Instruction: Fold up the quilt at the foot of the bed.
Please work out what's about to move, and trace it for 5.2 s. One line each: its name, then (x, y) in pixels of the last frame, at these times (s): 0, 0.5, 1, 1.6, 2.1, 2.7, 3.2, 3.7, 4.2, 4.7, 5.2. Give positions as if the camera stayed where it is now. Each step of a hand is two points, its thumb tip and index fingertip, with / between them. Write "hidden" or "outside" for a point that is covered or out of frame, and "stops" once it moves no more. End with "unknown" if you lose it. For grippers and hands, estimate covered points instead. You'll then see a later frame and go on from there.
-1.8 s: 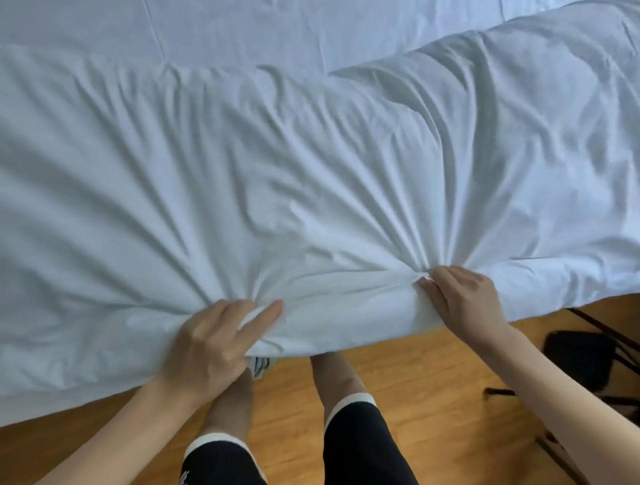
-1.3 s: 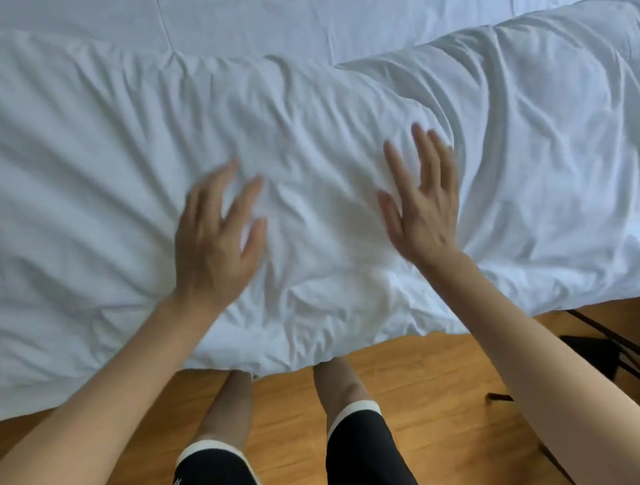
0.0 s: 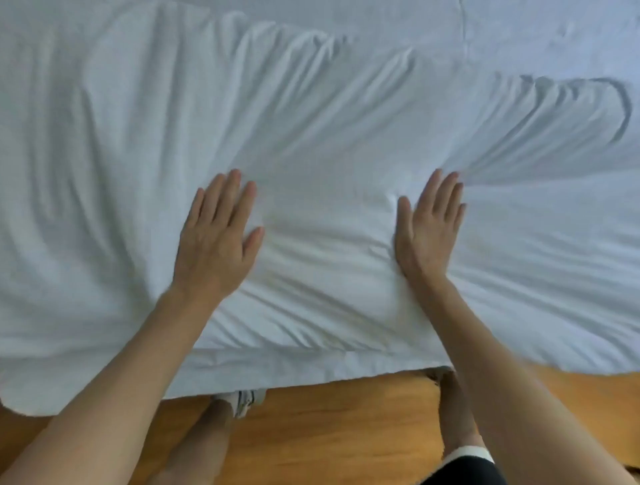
white quilt: (420, 220) (223, 202) (213, 197) (170, 190) (85, 179) (70, 169) (96, 166) (60, 162) (45, 176) (49, 170) (46, 171)
left hand: (257, 223)/(247, 181) (5, 288)/outside outside/(13, 299) outside outside outside outside outside outside outside/(2, 36) outside
right hand: (406, 200)/(441, 176) (163, 232)/(202, 200) (151, 245)/(194, 214) (104, 246)/(148, 213) outside/(65, 196) outside outside/(1, 211) outside outside outside outside

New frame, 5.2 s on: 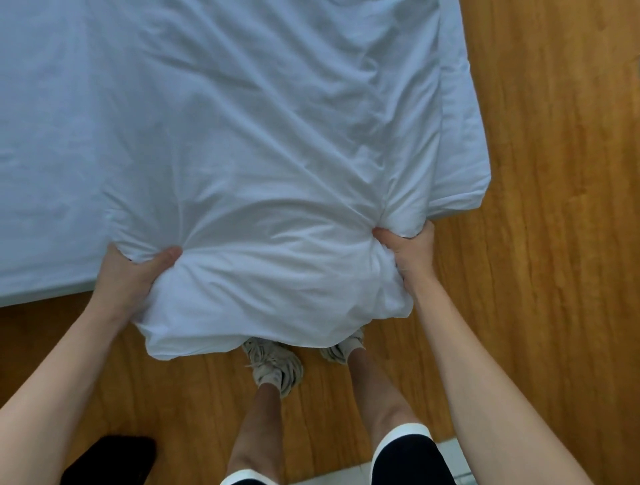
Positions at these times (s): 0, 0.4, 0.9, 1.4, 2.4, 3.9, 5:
white quilt: (275, 145) (278, 149) (279, 158) (284, 147) (300, 194) outside (278, 21)
left hand: (184, 251)/(158, 225) (190, 257)/(117, 193) (185, 247)/(115, 194) (178, 244)/(123, 197) outside unknown
right hand: (369, 228)/(399, 215) (372, 239)/(385, 221) (369, 236)/(373, 217) (360, 227)/(369, 210) outside outside outside

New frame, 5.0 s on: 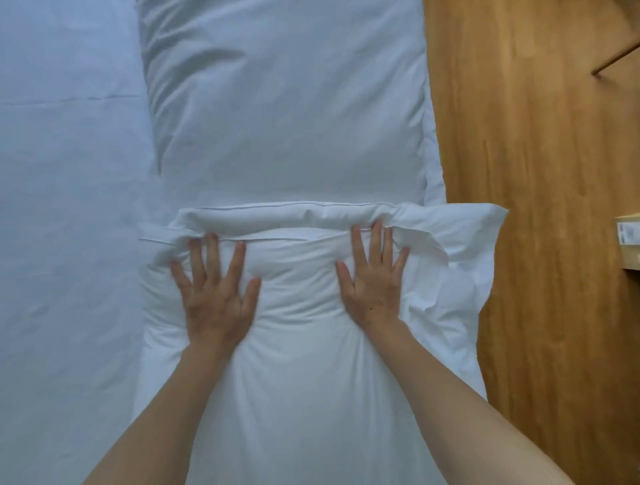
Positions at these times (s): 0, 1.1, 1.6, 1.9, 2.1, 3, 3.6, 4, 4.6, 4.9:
white quilt: (300, 225) (286, 198) (263, 161) stops
left hand: (252, 274)/(237, 242) outside outside outside outside outside outside outside outside outside
right hand: (340, 259)/(357, 229) outside/(403, 473) outside outside outside outside outside outside outside outside

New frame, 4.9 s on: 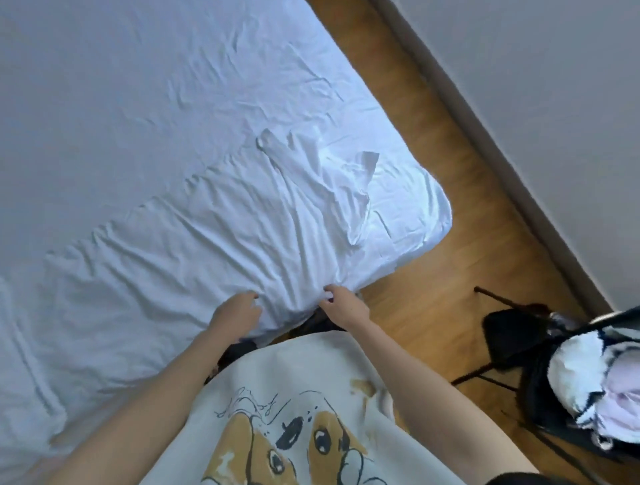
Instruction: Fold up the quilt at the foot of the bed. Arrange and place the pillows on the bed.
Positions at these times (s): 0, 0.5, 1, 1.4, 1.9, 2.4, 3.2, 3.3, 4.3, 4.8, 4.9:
white quilt: (165, 290) (165, 290) (260, 208) (260, 205) (256, 209) (260, 208) (246, 221) (243, 223) (261, 218) (273, 222) (272, 227)
left hand: (259, 303)/(257, 293) (340, 219)/(331, 215) (343, 187)/(304, 189) (324, 200)/(309, 192) (327, 194)/(316, 187) (320, 154)/(303, 147) (262, 199)/(247, 190) (263, 191)/(250, 183) (305, 188)/(303, 178) (347, 208)/(344, 192) (358, 221)/(356, 202)
right hand: (324, 297)/(326, 290) (353, 193)/(367, 181) (349, 214)/(351, 211) (347, 179)/(356, 163) (329, 184)/(341, 182) (379, 222)/(381, 222) (271, 154)/(274, 139) (279, 153)/(284, 148) (340, 207)/(354, 206) (401, 219)/(414, 222) (400, 227)/(405, 233)

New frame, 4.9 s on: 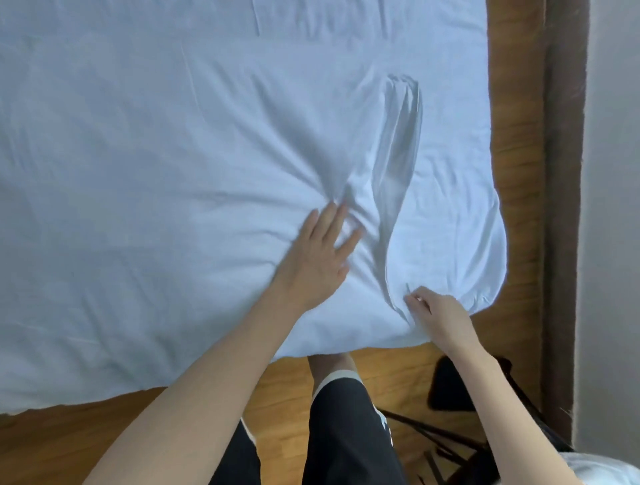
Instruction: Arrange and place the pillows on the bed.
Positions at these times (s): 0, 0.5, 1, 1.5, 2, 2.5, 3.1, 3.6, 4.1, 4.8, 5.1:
white quilt: (180, 210) (165, 208) (146, 211) (161, 216) (151, 221) outside (44, 240) (50, 239) outside hidden hidden
left hand: (346, 261)/(358, 224) (210, 194)/(203, 155) (305, 264)/(308, 226) (294, 265)/(301, 250) (238, 217)/(236, 181) (202, 290)/(185, 241) (181, 280)/(158, 237) (184, 275)/(160, 232) outside unknown
right hand: (412, 295)/(416, 307) (246, 121)/(258, 72) (349, 124)/(371, 97) (367, 197)/(418, 188) (326, 214)/(355, 187) (304, 240)/(311, 213) (265, 217)/(269, 206) (228, 238)/(233, 233) (34, 325)/(109, 272) unknown

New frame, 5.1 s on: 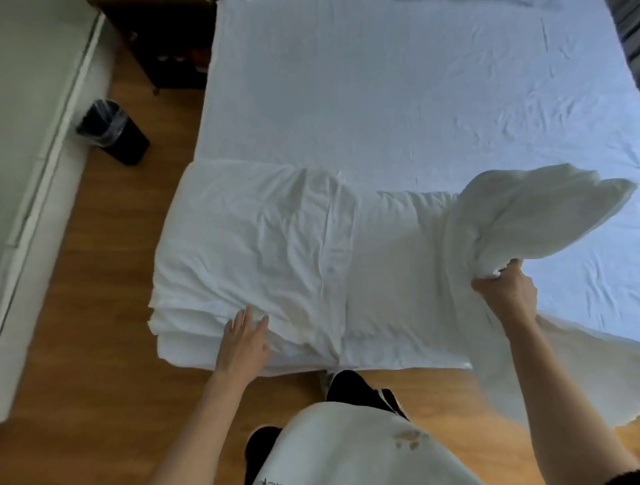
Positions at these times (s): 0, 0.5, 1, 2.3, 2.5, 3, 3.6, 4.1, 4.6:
white quilt: (385, 275) (207, 240) (112, 233) (192, 200) (200, 203) (227, 223) (248, 224) (271, 239) (274, 249)
left hand: (265, 336)/(265, 308) (136, 285)/(152, 261) (81, 256)/(105, 246) (145, 129)/(168, 130) (152, 158)/(177, 159) (219, 175)/(244, 173) (280, 179)/(302, 171) (321, 202)/(341, 195) (258, 207)/(280, 204)
right hand: (482, 285)/(504, 269) (302, 238)/(334, 219) (185, 257)/(209, 240) (106, 205)/(132, 201) (126, 216)/(150, 213) (236, 267)/(231, 276) (291, 289)/(290, 312) (336, 338)/(326, 334) (264, 268)/(277, 286)

